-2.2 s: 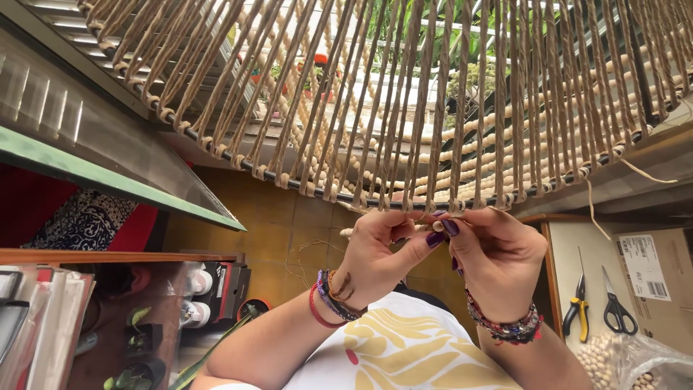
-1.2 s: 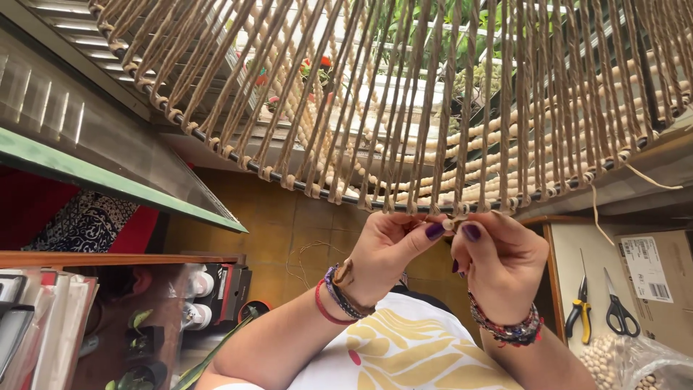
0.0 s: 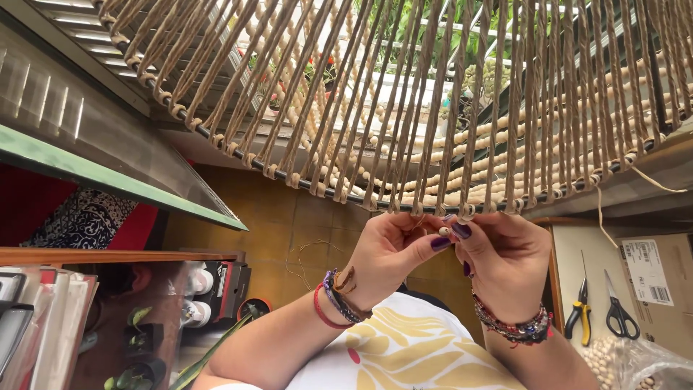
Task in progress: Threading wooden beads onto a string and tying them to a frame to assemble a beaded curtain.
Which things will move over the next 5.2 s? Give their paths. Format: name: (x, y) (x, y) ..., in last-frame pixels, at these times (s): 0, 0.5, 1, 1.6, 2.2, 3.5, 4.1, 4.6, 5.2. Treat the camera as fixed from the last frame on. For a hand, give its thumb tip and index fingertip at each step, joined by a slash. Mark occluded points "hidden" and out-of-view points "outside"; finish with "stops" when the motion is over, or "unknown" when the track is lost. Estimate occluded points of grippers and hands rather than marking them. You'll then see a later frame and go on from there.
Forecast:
strand of wooden beads on string: (444, 231) (460, 223) (440, 229) (417, 250) (431, 236) (475, 224) (473, 221) (473, 221) (443, 249)
left hand: (442, 241)/(447, 228) (450, 231)/(452, 202) (428, 222)/(448, 195) (453, 249)/(453, 234) (459, 240)/(464, 226) (463, 241)/(465, 235) (465, 237)/(468, 223) (460, 241)/(466, 220) (412, 276)/(417, 262)
right hand: (465, 225)/(467, 221) (469, 243)/(481, 216) (462, 229)/(473, 219) (479, 230)/(483, 216) (488, 231)/(496, 217) (490, 231)/(493, 215) (426, 253)/(441, 269) (428, 262)/(435, 270) (437, 262)/(441, 261)

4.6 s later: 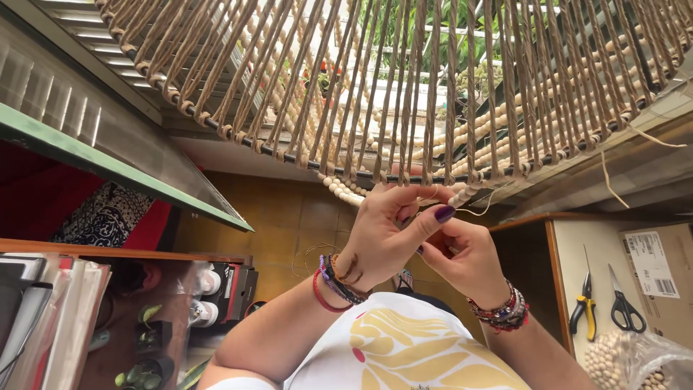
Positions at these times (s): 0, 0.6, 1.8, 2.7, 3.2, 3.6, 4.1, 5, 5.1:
strand of wooden beads on string: (458, 198) (434, 231) (435, 240) (437, 285) (451, 297) (425, 308) (445, 289) (399, 262) (405, 258)
left hand: (441, 211)/(448, 194) (407, 261)/(412, 247) (433, 261)/(435, 252) (433, 328)/(432, 337) (455, 314)/(466, 326) (405, 272)/(417, 276) (454, 367)/(443, 355) (383, 230)/(391, 217) (376, 231)/(383, 224)
right hand: (419, 243)/(426, 251) (425, 238)/(429, 237) (413, 290)/(410, 289) (451, 245)/(421, 246) (445, 304)/(429, 299) (436, 344)/(424, 366) (441, 252)/(407, 233) (408, 299)/(401, 333) (409, 288)/(385, 306)

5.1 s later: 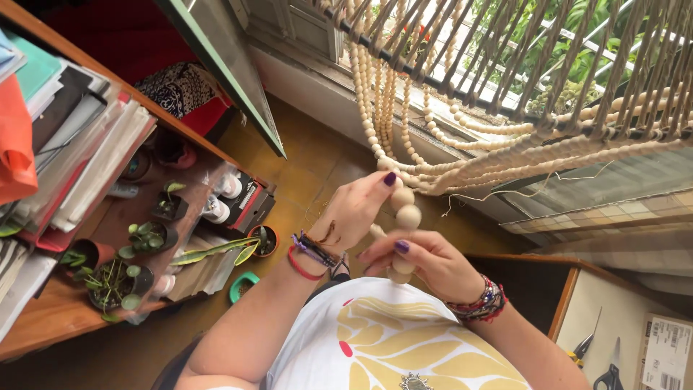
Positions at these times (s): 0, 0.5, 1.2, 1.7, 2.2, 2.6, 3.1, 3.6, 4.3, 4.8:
strand of wooden beads on string: (407, 216) (414, 224) (419, 195) (400, 221) (413, 236) (408, 212) (393, 219) (373, 202) (489, 157) (520, 149)
left hand: (391, 178)/(401, 179) (391, 268)/(386, 263) (414, 208)/(408, 236) (405, 168)/(412, 180) (384, 216)/(390, 231) (393, 230)/(389, 246) (403, 185)/(416, 182) (363, 171)/(355, 194) (516, 238)/(488, 254) (543, 221)/(517, 245)
right hand: (398, 242)/(368, 250) (435, 189)/(420, 170) (437, 184)/(391, 189) (391, 256)/(369, 260) (421, 206)/(395, 170) (430, 182)/(405, 172) (383, 248)/(356, 255) (391, 218)/(359, 212) (395, 188)/(400, 194) (412, 209)/(417, 215)

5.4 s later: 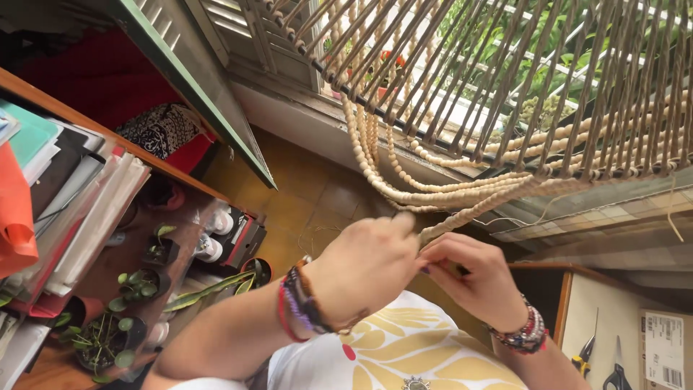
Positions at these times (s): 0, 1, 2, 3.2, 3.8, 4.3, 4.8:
strand of wooden beads on string: (460, 217) (341, 238) (351, 180) (482, 138) (434, 167) (447, 110) (404, 202)
round twine-wrapped frame: (493, 80) (486, 27) outside outside (496, 2) (477, 0) outside
left hand: (426, 267)/(406, 260) (309, 46)/(312, 92) (502, 217)/(498, 197) (434, 212)/(435, 215) (376, 152)/(394, 149) (386, 146)/(408, 145) (335, 168)/(356, 167)
right hand: (425, 262)/(420, 268) (453, 140)/(452, 135) (496, 222)/(544, 142) (605, 174)/(607, 129) (616, 177)/outside (413, 185)/(414, 164) (415, 173)/(414, 160)

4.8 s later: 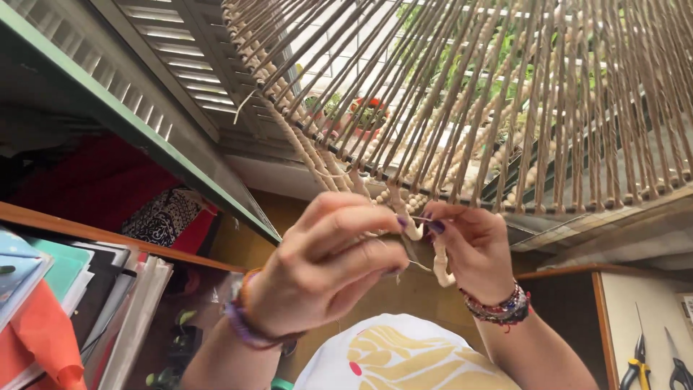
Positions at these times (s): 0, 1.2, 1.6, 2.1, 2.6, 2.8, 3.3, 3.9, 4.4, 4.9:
strand of wooden beads on string: (442, 265) (452, 148) (439, 182) (404, 248) (413, 228) (416, 226) (437, 137) (429, 144) (427, 168) (418, 165)
round twine-wrapped frame: (466, 100) (468, 93) (476, 92) (434, 120) (422, 114) (423, 99) (439, 85) (390, 65) (398, 98) (395, 90)
left hand: (388, 265)/(401, 256) (412, 185)/(419, 184) (406, 244)/(421, 253) (370, 273)/(390, 258) (354, 283)/(342, 286) (361, 237)/(375, 236) (412, 179)/(433, 155) (410, 186)/(439, 162) (420, 211)/(436, 202) (406, 207)/(423, 206)
right hand: (436, 226)/(432, 213) (483, 170)/(448, 171) (447, 219)/(457, 206) (436, 232)/(438, 221) (435, 211)/(429, 210) (433, 214)/(426, 202) (441, 207)/(434, 200) (458, 208)/(457, 200) (464, 256)/(459, 245) (464, 178)/(455, 174)

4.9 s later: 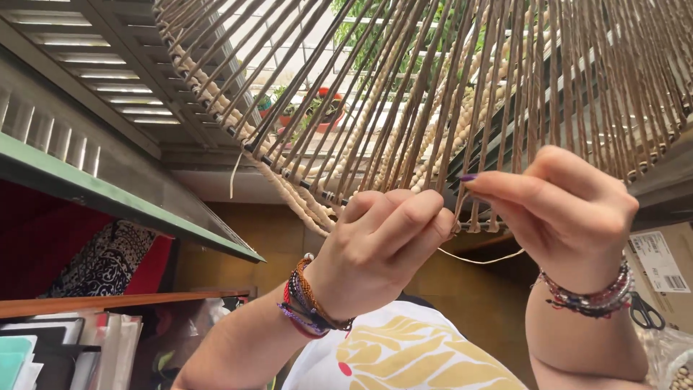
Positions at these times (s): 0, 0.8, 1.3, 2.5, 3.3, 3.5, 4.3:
strand of wooden beads on string: (433, 173) (421, 164) (393, 173) (383, 197) (424, 220) (431, 226) (430, 193)
round twine-wrapped frame: (428, 103) (402, 69) (401, 74) (386, 91) (432, 94) stops
left hand: (430, 222)/(446, 218) (446, 194)/(438, 178) (436, 167)/(448, 155) (446, 204)/(444, 195) (423, 286)/(435, 276) (434, 288)/(418, 291) (434, 220)/(450, 221)
right hand: (488, 182)/(474, 179) (465, 157)/(461, 150) (480, 149)/(477, 141) (484, 149)/(472, 142) (468, 282)/(460, 268) (506, 269)/(489, 266) (501, 234)/(480, 228)

